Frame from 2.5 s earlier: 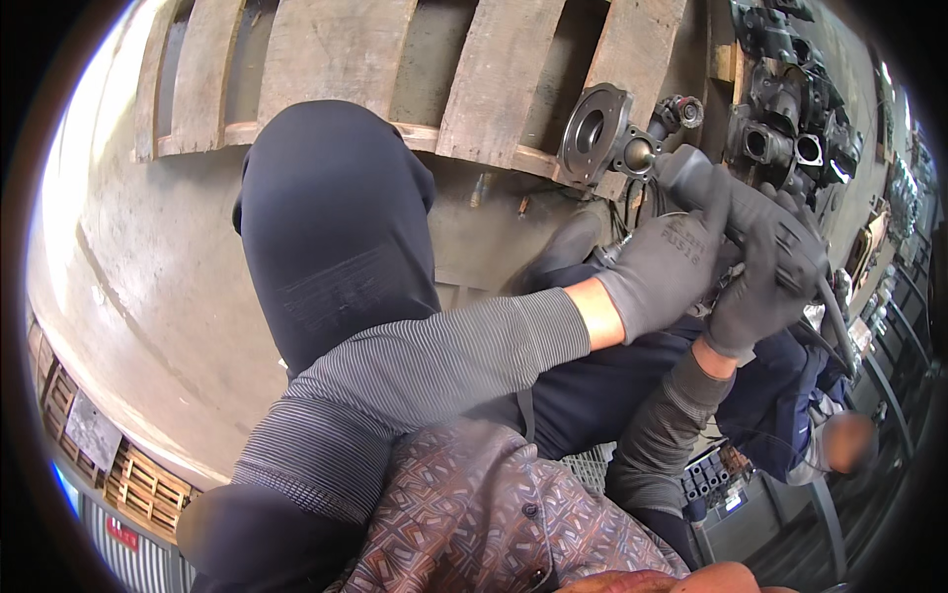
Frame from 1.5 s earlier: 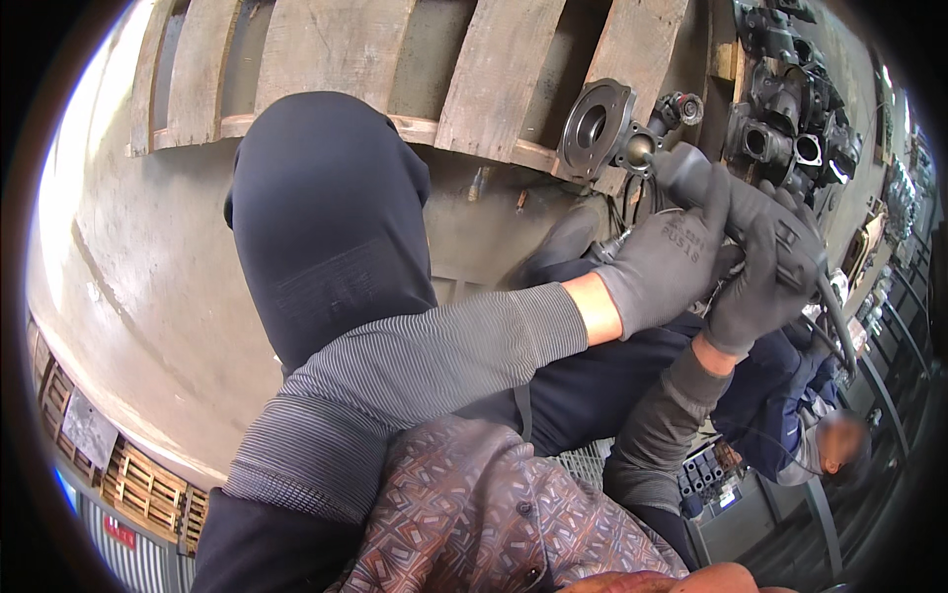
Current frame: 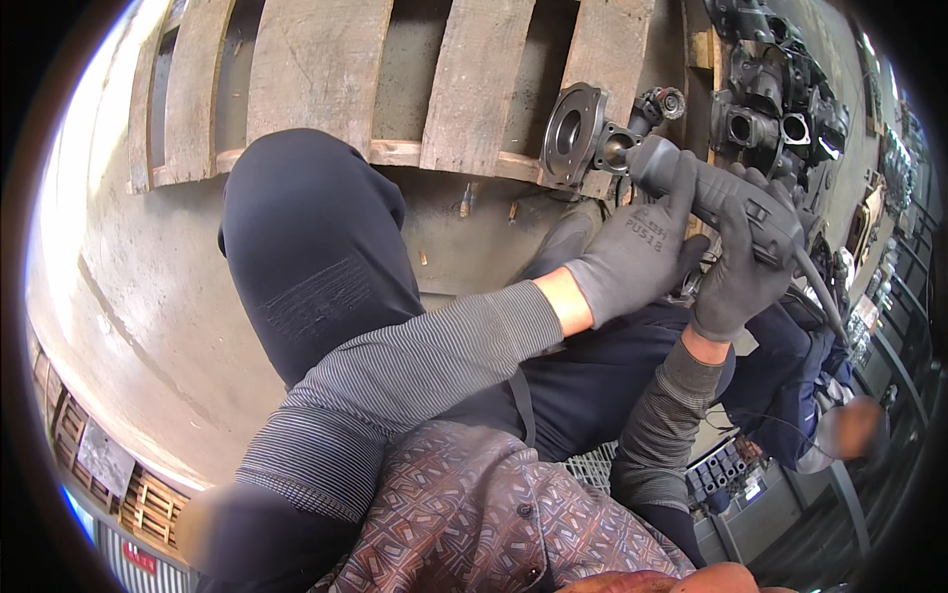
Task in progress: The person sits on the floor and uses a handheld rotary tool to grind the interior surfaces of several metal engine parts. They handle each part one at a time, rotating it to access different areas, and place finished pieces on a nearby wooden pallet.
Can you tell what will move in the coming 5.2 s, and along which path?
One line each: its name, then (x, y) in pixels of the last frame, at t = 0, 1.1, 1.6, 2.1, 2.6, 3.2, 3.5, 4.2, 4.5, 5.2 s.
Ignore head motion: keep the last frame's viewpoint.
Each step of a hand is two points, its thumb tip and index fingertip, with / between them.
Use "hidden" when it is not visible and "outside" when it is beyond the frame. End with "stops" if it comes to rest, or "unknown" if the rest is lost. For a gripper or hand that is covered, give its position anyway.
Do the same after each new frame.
gray rotary grinder with ball tip: (708, 193) (784, 261) (780, 257) (774, 261) (774, 268) (776, 273) (779, 271) (763, 240) (737, 211) (714, 189)
flanged cast metal engine housing: (591, 142) (585, 175) (577, 170) (569, 182) (552, 164) (578, 157) (572, 143) (595, 145) stops
left hand: (701, 254)/(679, 161) (567, 153)/(566, 160) (544, 140)/(555, 153) (549, 149)/(549, 150) (528, 98)/(538, 120) (562, 196)/(563, 147) (556, 174)/(548, 140) (586, 118)/(570, 123) (562, 128)/(558, 133) (577, 144)/(559, 149)
right hand: (741, 207)/(781, 186) (811, 287)/(819, 273) (805, 285)/(815, 269) (800, 289)/(809, 274) (795, 300)/(807, 278) (796, 293)/(806, 277) (798, 288)/(809, 273) (784, 248)/(810, 242) (756, 214)/(794, 205) (729, 191)/(775, 177)

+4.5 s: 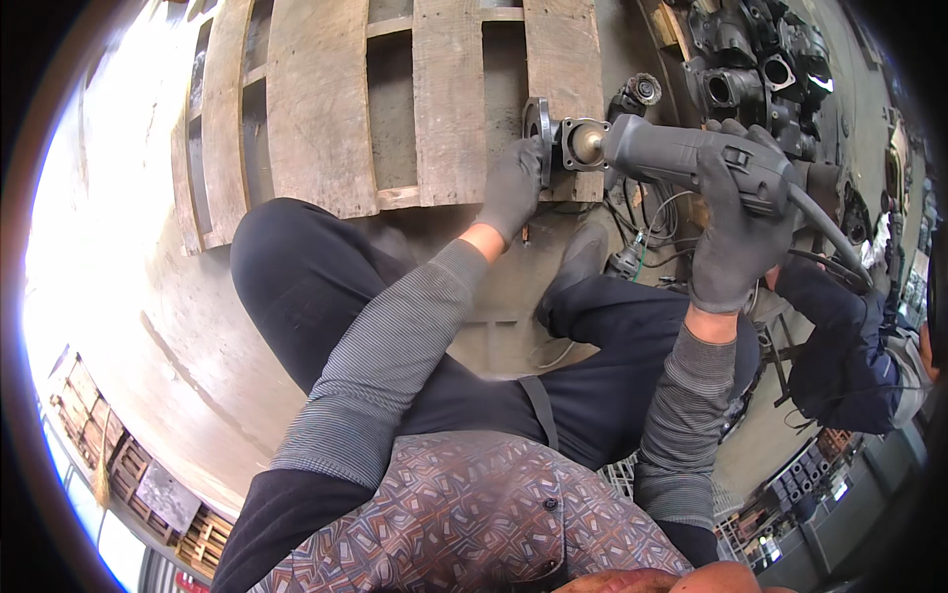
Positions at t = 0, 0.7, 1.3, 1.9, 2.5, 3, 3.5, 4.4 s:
gray rotary grinder with ball tip: (687, 157) (657, 145) (668, 155) (655, 148) (667, 154) (669, 155) (670, 155) (653, 145)
left hand: (531, 141)/(536, 149) (546, 152)/(537, 162) (640, 134)/(694, 174) (633, 125)/(686, 163) (651, 133)/(697, 179) (654, 136)/(705, 181) (654, 140)/(708, 180) (628, 129)/(684, 165)
right hand: (703, 150)/(753, 129) (667, 139)/(720, 106) (692, 155)/(741, 126) (678, 148)/(721, 112) (702, 148)/(736, 111) (703, 148)/(736, 113) (705, 151)/(740, 117) (681, 143)/(727, 107)

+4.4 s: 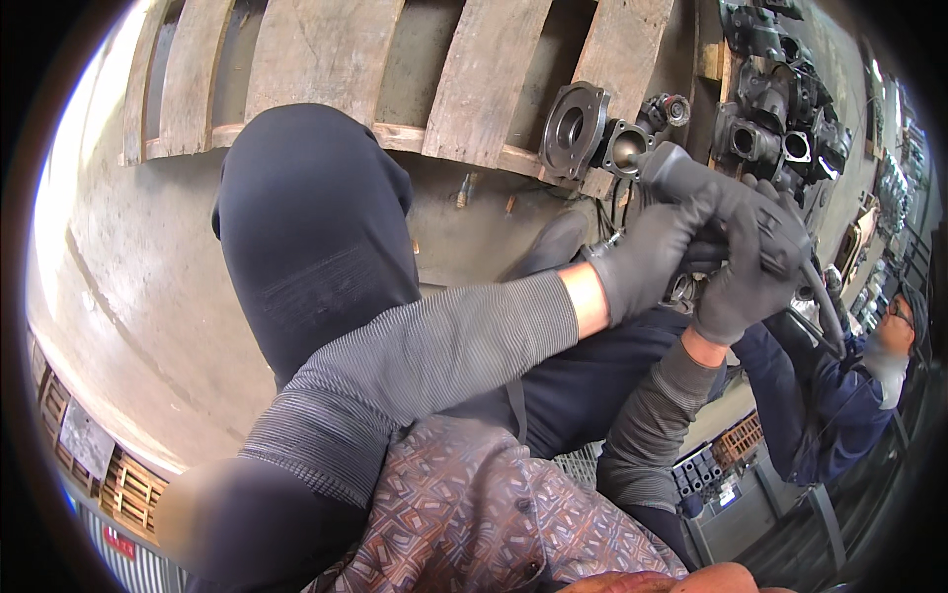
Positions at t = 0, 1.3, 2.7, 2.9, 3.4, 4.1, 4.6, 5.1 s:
left hand: (708, 177)/(730, 222) (718, 192)/(734, 230) (706, 179)/(726, 219) (715, 187)/(734, 225) (719, 193)/(739, 215) (712, 183)/(732, 215) (735, 203)/(745, 226) (731, 207)/(743, 227)

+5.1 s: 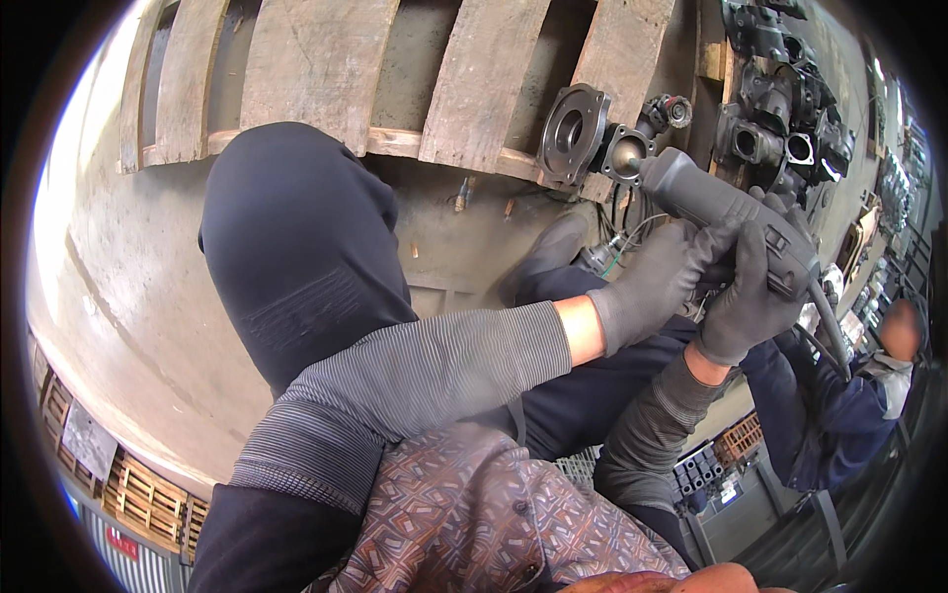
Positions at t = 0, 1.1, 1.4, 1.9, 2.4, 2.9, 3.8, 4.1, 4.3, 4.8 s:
gray rotary grinder with ball tip: (721, 209) (720, 207) (721, 208) (726, 215) (724, 209) (727, 210) (791, 291) (785, 291) (782, 285) (773, 260)
flanged cast metal engine housing: (592, 144) (592, 144) (592, 144) (592, 144) (592, 144) (592, 144) (603, 142) (577, 148) (599, 190) (622, 180)
left hand: (733, 219)/(744, 237) (729, 223)/(736, 247) (729, 221)/(735, 244) (731, 239)/(737, 250) (735, 235)/(734, 249) (738, 239)/(742, 242) (607, 148)/(588, 126) (571, 148)/(562, 130) (575, 160)/(583, 130) (585, 137)/(613, 136)
right hand: (755, 227)/(795, 211) (751, 218)/(792, 204) (751, 221)/(790, 208) (754, 227)/(793, 215) (754, 221)/(790, 207) (756, 223)/(795, 209) (799, 325)/(824, 318) (797, 319)/(818, 311) (799, 321)/(811, 303) (801, 292)/(813, 273)

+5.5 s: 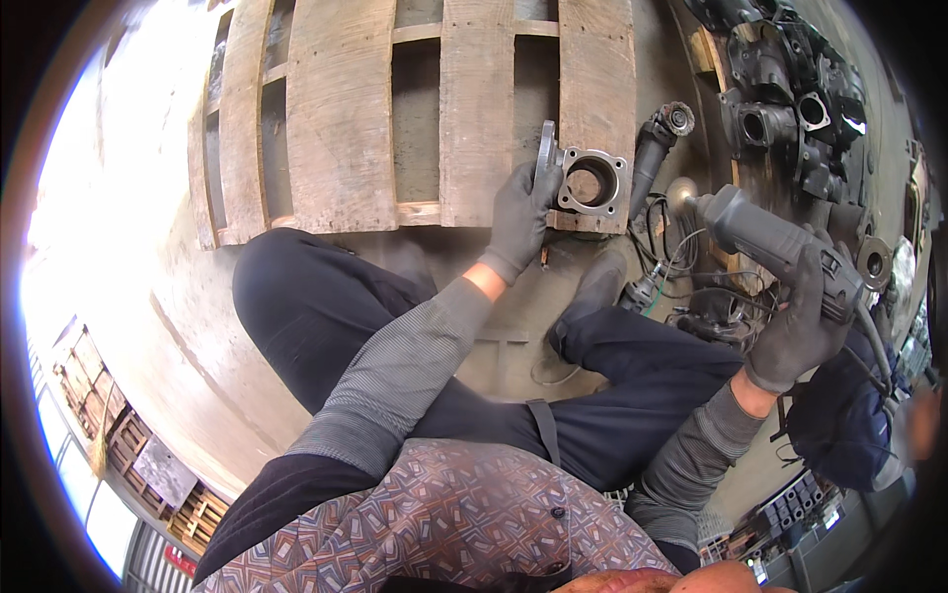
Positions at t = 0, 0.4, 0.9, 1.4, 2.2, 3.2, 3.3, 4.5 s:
gray rotary grinder with ball tip: (770, 243) (771, 250) (712, 233) (698, 211) (708, 209) (711, 203) (707, 204) (708, 211)
left hand: (557, 169)/(557, 172) (593, 184)/(578, 171) (615, 227)/(623, 224) (686, 214)/(726, 232) (696, 216)/(729, 227) (688, 225)/(715, 225) (690, 225)/(717, 227) (696, 219)/(728, 236)
right hand: (812, 255)/(823, 236) (805, 262)/(834, 247) (726, 236)/(784, 207) (720, 212)/(772, 184) (733, 214)/(784, 186) (732, 217)/(779, 189) stops

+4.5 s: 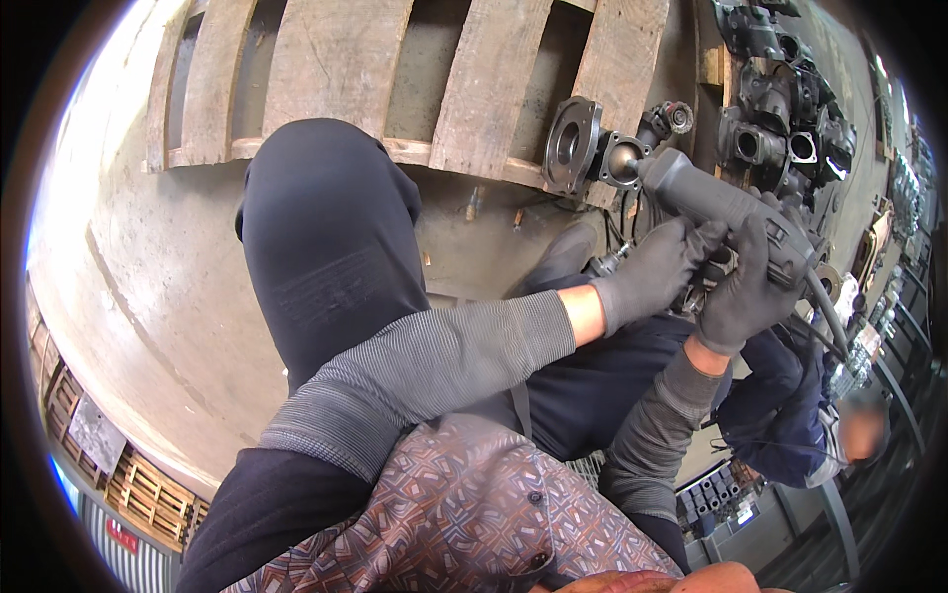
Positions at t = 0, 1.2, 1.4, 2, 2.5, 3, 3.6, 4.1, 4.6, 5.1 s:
gray rotary grinder with ball tip: (720, 208) (729, 216) (721, 211) (711, 201) (705, 197) (703, 193) (705, 191) (749, 225) (777, 258) (766, 251)
left hand: (708, 212)/(725, 233) (721, 230)/(732, 239) (717, 230)/(728, 240) (706, 235)/(717, 237) (693, 214)/(710, 231) (700, 220)/(703, 232) (692, 217)/(705, 232) (687, 231)/(685, 239) (591, 140)/(573, 132) (573, 136)/(581, 112)
right hand: (748, 220)/(786, 209) (755, 227)/(796, 216) (750, 226)/(788, 212) (738, 208)/(778, 195) (722, 198)/(768, 186) (721, 195)/(761, 179) (724, 191)/(768, 177) (786, 259)/(805, 244) (805, 296)/(815, 277) (797, 276)/(807, 263)

